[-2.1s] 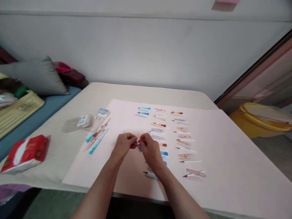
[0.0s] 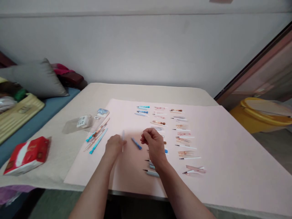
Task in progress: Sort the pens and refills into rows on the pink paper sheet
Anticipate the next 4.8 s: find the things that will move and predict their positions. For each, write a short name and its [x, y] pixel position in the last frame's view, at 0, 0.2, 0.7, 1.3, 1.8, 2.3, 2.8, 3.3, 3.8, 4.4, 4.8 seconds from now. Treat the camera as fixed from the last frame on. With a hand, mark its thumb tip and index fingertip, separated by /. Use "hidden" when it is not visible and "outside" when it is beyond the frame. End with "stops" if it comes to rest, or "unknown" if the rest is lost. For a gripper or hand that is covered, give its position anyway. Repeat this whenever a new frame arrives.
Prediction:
pale blue pen grip section: [123, 135] [124, 133] [127, 124] [127, 126] [119, 122] [118, 123] [117, 125] stops
white pen refill: [123, 148] [125, 144] [132, 131] [131, 132] [130, 130] [130, 131] [129, 132] stops
left hand: [124, 141]/[119, 142] [125, 141]/[124, 141] [129, 126]/[129, 126] [129, 127]/[128, 128] [128, 126]/[125, 126] [128, 127]/[124, 128] [127, 128]/[124, 130] [128, 129]/[125, 131] [128, 129]/[125, 133] stops
right hand: [145, 132]/[144, 134] [144, 133]/[143, 136] [139, 136]/[140, 136] [136, 135]/[136, 134] [137, 136]/[137, 137] [137, 137]/[139, 137] [137, 139]/[135, 141] [136, 139]/[137, 139] [136, 139]/[139, 139] stops

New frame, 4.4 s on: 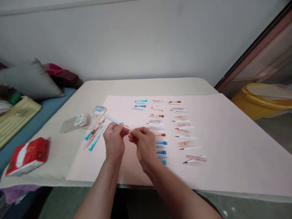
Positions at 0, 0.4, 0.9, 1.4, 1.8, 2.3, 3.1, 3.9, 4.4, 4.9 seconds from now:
blue pen barrel: hidden hidden [134, 138] [134, 138] [134, 138] [132, 135] [131, 131] [134, 131] [135, 120] [133, 111]
pale blue pen grip section: [113, 120] [113, 120] [123, 126] hidden hidden hidden hidden [120, 134] stops
white pen refill: [126, 127] [127, 127] [124, 137] [122, 146] stops
left hand: [123, 123]/[122, 127] [124, 123]/[123, 127] [127, 135]/[126, 136] [131, 130]/[133, 133] [127, 128]/[128, 131] [119, 125]/[118, 125] [125, 127]/[126, 122] [114, 123]/[115, 117] [107, 120]/[109, 117] [106, 117]/[108, 116]
right hand: [134, 132]/[135, 132] [133, 133]/[136, 132] [141, 130]/[141, 127] [136, 134]/[138, 134] [135, 132]/[134, 131] [138, 137]/[137, 138] [138, 135]/[136, 138] [139, 135]/[136, 135] [141, 121]/[141, 122] [140, 112]/[140, 114]

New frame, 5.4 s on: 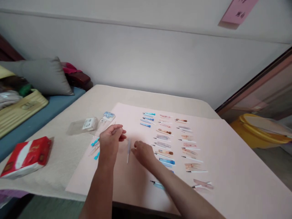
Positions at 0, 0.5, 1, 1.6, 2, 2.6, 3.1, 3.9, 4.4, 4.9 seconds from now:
pale blue pen grip section: [129, 145] [130, 142] [133, 136] [125, 133] [124, 133] [125, 134] [128, 133] [149, 145] [150, 150] [148, 149]
white pen refill: [128, 158] [133, 153] [139, 146] [134, 146] [136, 147] [135, 148] [137, 148] [154, 154] [162, 157] [165, 156]
left hand: [122, 128]/[123, 126] [121, 130]/[121, 129] [134, 131]/[135, 133] [124, 128]/[124, 129] [123, 129]/[122, 130] [123, 129]/[123, 130] [129, 130]/[129, 131] [153, 147]/[152, 147] [151, 149]/[151, 149] [146, 147]/[145, 146]
right hand: [135, 147]/[136, 146] [133, 146]/[132, 142] [138, 143]/[137, 144] [136, 153]/[132, 147] [138, 154]/[134, 147] [138, 154]/[132, 147] [140, 154]/[135, 148] [157, 157]/[157, 157] [164, 157]/[161, 158] [169, 157]/[167, 157]

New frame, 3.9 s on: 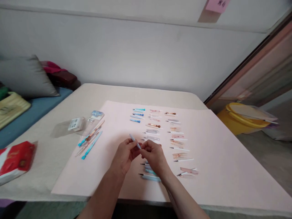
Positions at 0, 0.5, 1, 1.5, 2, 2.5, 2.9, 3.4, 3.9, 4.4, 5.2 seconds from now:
pale blue pen grip section: [134, 139] [136, 144] [134, 143] [135, 144] [129, 140] [133, 143] [131, 138] [127, 139] [130, 128] [132, 124] [133, 123]
white pen refill: [140, 148] [148, 150] [149, 149] [150, 149] [147, 149] [144, 142] [142, 140] [132, 140] [132, 128] [134, 125] [134, 124]
left hand: [138, 141]/[137, 141] [137, 144]/[137, 144] [132, 142]/[131, 142] [133, 142]/[133, 142] [129, 139]/[129, 139] [133, 142]/[133, 141] [134, 140]/[131, 136] [132, 142]/[130, 139] [125, 138]/[122, 135] [116, 135]/[115, 133] [86, 134]/[81, 133]
right hand: [141, 150]/[142, 150] [147, 150]/[145, 151] [150, 149]/[149, 149] [151, 149]/[148, 149] [149, 149]/[146, 150] [147, 145]/[147, 149] [145, 144]/[145, 148] [133, 141]/[133, 144] [135, 129]/[135, 132] [136, 125]/[136, 127] [135, 127]/[136, 131]

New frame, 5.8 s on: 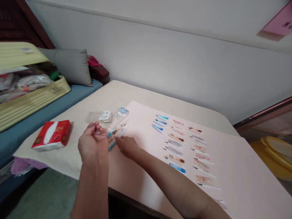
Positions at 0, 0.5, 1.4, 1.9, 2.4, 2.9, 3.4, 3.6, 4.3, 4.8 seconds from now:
turquoise pen: [116, 141] [121, 142] [163, 161] [179, 152] [177, 154] [169, 154] [163, 146] [162, 146] [168, 152] [171, 157]
left hand: [98, 128]/[93, 124] [107, 127]/[104, 123] [127, 127]/[125, 125] [135, 145]/[136, 145] [128, 140]/[127, 142] [169, 149]/[169, 148] [160, 143]/[159, 141] [160, 143]/[159, 141] [169, 147]/[166, 148] [168, 146]/[168, 144]
right hand: [118, 143]/[117, 141] [128, 147]/[128, 145] [166, 165]/[166, 159] [183, 158]/[181, 152] [181, 159]/[179, 153] [174, 159]/[173, 156] [175, 154]/[167, 159] [174, 154]/[168, 159] [170, 158]/[168, 164] [174, 158]/[168, 163]

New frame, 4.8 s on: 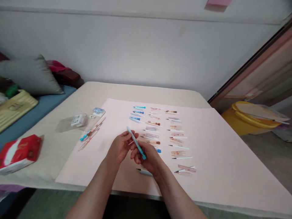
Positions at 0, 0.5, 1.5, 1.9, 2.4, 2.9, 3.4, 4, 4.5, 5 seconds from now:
turquoise pen: [136, 143] [137, 143] [137, 146] [136, 147] [137, 145] [137, 149] [138, 148] [141, 147] [137, 147] [137, 145]
left hand: [132, 134]/[133, 132] [133, 133]/[135, 132] [134, 134]/[135, 134] [133, 133]/[133, 136] [131, 133]/[131, 133] [135, 135]/[132, 138] [135, 135]/[135, 138] [135, 136]/[136, 134] [130, 133]/[128, 135] [130, 135]/[129, 136]
right hand: [137, 143]/[133, 149] [137, 143]/[135, 149] [137, 142]/[133, 147] [135, 144]/[134, 148] [137, 142]/[134, 147] [134, 144]/[133, 149] [137, 143]/[135, 148] [139, 142]/[136, 147] [137, 143]/[134, 149] [138, 140]/[136, 140]

